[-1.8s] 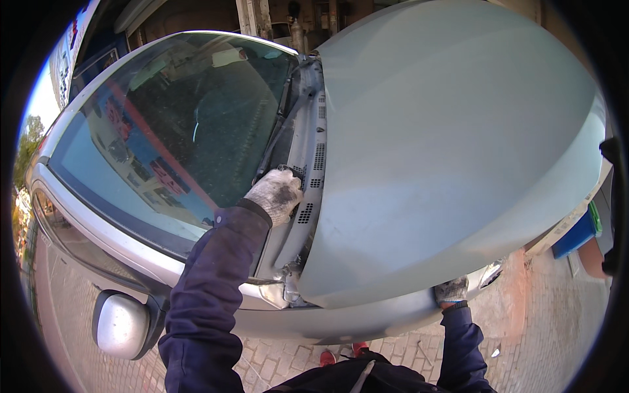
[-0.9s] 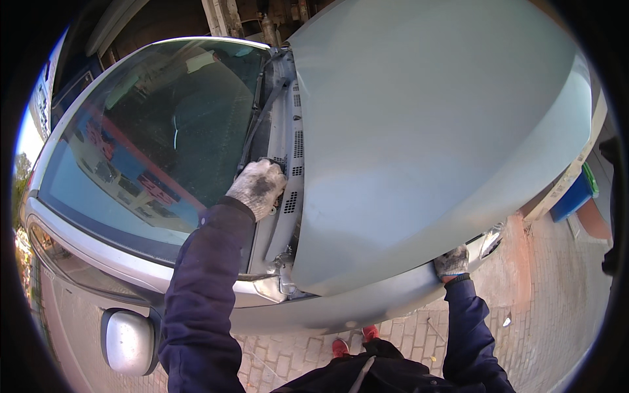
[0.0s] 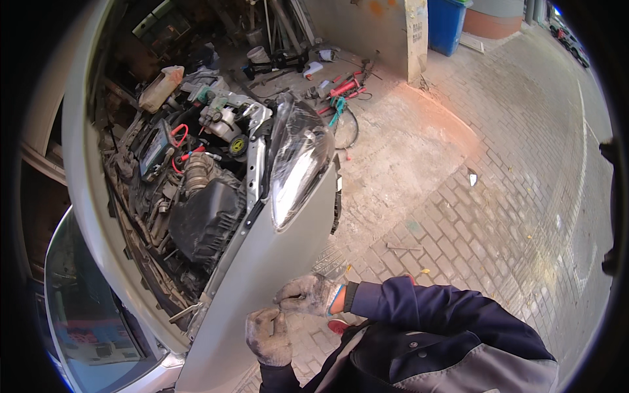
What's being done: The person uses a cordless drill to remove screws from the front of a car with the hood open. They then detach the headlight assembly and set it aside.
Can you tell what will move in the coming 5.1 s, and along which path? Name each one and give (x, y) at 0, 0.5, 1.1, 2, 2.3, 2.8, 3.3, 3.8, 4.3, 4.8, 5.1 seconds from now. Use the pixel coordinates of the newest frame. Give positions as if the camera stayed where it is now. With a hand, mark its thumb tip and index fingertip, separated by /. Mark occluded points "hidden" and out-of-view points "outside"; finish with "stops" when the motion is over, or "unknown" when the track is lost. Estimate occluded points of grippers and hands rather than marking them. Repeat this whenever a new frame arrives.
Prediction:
left hand: (280, 315)/(276, 313) (384, 242)/(376, 231) (346, 152)/(334, 140) (204, 196)/(186, 195) (237, 159)/(217, 157) (293, 151)/(268, 158) (288, 159)/(264, 152) (324, 190)/(312, 155) (325, 180)/(323, 156) (324, 186)/(321, 166) (325, 193)/(322, 177)
right hand: (283, 306)/(277, 300) (388, 233)/(382, 231) (415, 166)/(413, 166) (360, 176)/(358, 178) (335, 172)/(328, 173) (309, 178)/(310, 184) (309, 181)/(310, 181) (315, 179)/(316, 178) (313, 173)/(315, 171) stops

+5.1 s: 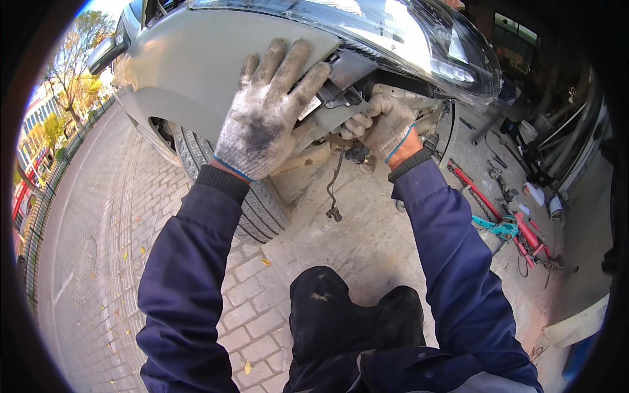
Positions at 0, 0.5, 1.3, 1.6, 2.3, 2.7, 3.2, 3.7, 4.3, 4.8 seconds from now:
silver screw with washer: hidden hidden hidden hidden hidden hidden hidden (303, 86) (298, 84) (293, 104)
left hand: (314, 120)/(325, 67) (271, 156)/(217, 113) (340, 115)/(273, 42) (327, 112)/(270, 43) (292, 105)/(248, 47) (307, 110)/(258, 42) (302, 113)/(263, 43) (293, 124)/(256, 53) (282, 129)/(255, 61) (264, 155)/(234, 88)
right hand: (370, 107)/(380, 115) (375, 111)/(385, 118) (367, 116)/(376, 121) (364, 112)/(371, 123) (343, 123)/(338, 126) (343, 153)/(339, 126) (304, 142)/(314, 107) (294, 140)/(318, 101) (293, 137)/(313, 90) (300, 155)/(308, 104)

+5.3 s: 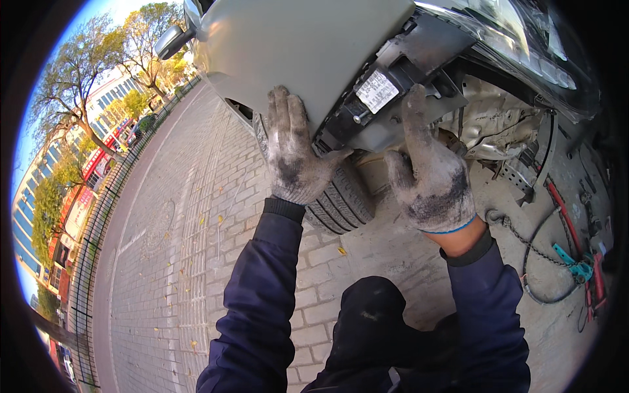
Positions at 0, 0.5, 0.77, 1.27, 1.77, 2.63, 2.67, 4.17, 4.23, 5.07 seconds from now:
left hand: (343, 150)/(297, 93) (345, 159)/(289, 130) (344, 159)/(291, 129) (351, 158)/(290, 130) (344, 153)/(293, 114) (338, 155)/(278, 117) (338, 156)/(276, 116) (332, 149)/(271, 107) (327, 148)/(270, 107) (332, 143)/(286, 107)
right hand: (399, 155)/(409, 90) (413, 155)/(433, 91) (418, 151)/(439, 86) (421, 152)/(446, 89) (416, 152)/(447, 90) (416, 298)/(416, 296) (414, 305)/(415, 303) (412, 298)/(411, 296) (413, 286)/(412, 282) (394, 155)/(363, 139)

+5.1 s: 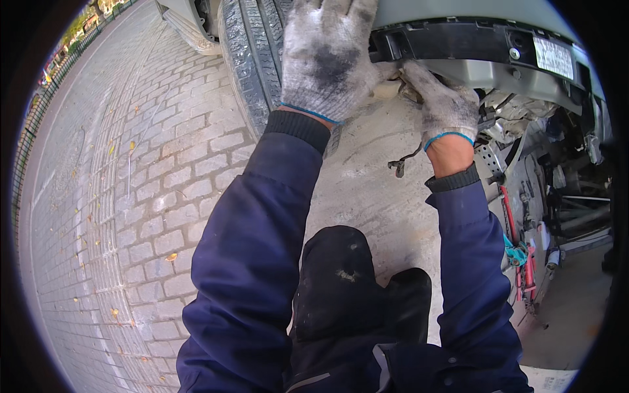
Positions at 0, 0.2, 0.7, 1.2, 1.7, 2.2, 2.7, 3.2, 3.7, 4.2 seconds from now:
left hand: (386, 48)/outside (373, 36)/outside (384, 53)/outside (355, 81)/(358, 90) (252, 237)/(255, 244) (259, 314)/(260, 319) (276, 258)/(270, 243) (268, 255)/(265, 254) (273, 226)/(271, 222) unknown
right hand: (428, 94)/(403, 62) (426, 89)/(406, 62) (401, 75)/(402, 66) (383, 85)/(378, 63) (413, 209)/(409, 199) (384, 264)/(381, 261) (384, 277)/(384, 272) (383, 275)/(383, 269) (397, 262)/(400, 255) (447, 267)/(450, 261)

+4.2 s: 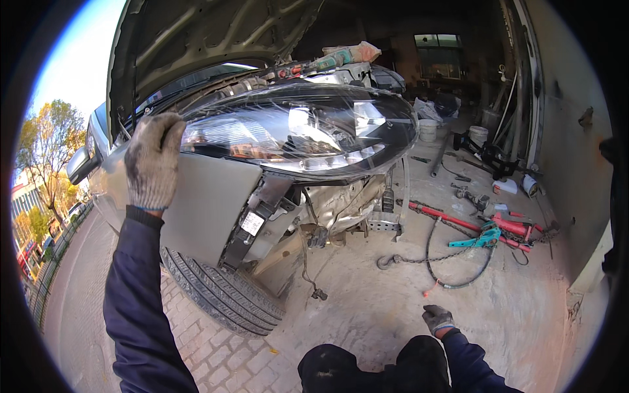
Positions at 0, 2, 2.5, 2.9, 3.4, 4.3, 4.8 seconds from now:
teal cordless drill: (324, 63) (529, 273) (410, 352) (382, 340) (347, 348) (366, 326) (353, 330)
left hand: (178, 127)/(177, 119) (217, 95)/(215, 89) (212, 92)/(210, 91) (215, 98)/(215, 92) (192, 74)/(198, 64) (263, 243)/(202, 210) (266, 234)/(212, 213)
right hand: (425, 314)/(425, 308) (535, 262)/(532, 251) (421, 355)/(413, 337) (370, 350)/(372, 333) (317, 354)/(321, 343) (348, 342)/(343, 323) (348, 325)/(330, 326)

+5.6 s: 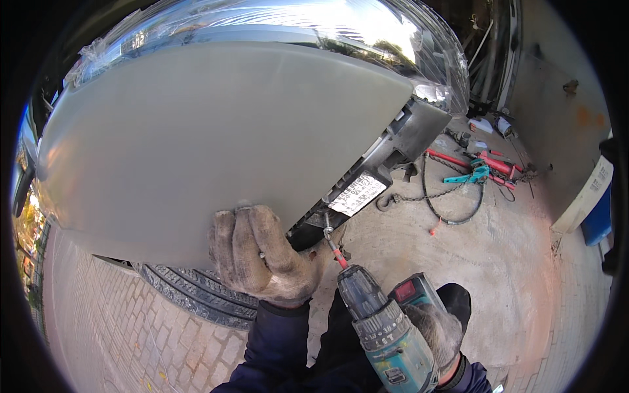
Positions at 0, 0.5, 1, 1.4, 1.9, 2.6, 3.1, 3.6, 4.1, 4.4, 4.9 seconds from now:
teal cordless drill: (390, 332) (386, 348) (393, 353) (376, 356) (382, 354) (381, 357) (382, 357) (388, 360) (388, 357) (386, 356) (383, 354)
small silver screw: (261, 255) (262, 263) (251, 264) (257, 262) (261, 261) stops
left hand: (336, 209)/(260, 201) (341, 228)/(264, 207) (345, 228)/(254, 205) (346, 233)/(257, 203) (347, 243)/(264, 201) (344, 242)/(263, 201) (344, 243)/(262, 202) (345, 235)/(263, 201) stops
right hand: (382, 354)/(387, 312) (378, 359)/(387, 328) (399, 343)/(369, 338) (413, 351)/(384, 335) (410, 344)/(385, 336) (412, 341)/(383, 328) (411, 344)/(382, 330) (406, 347)/(380, 339) (407, 345)/(382, 341) (406, 343)/(380, 336) (408, 342)/(378, 333)

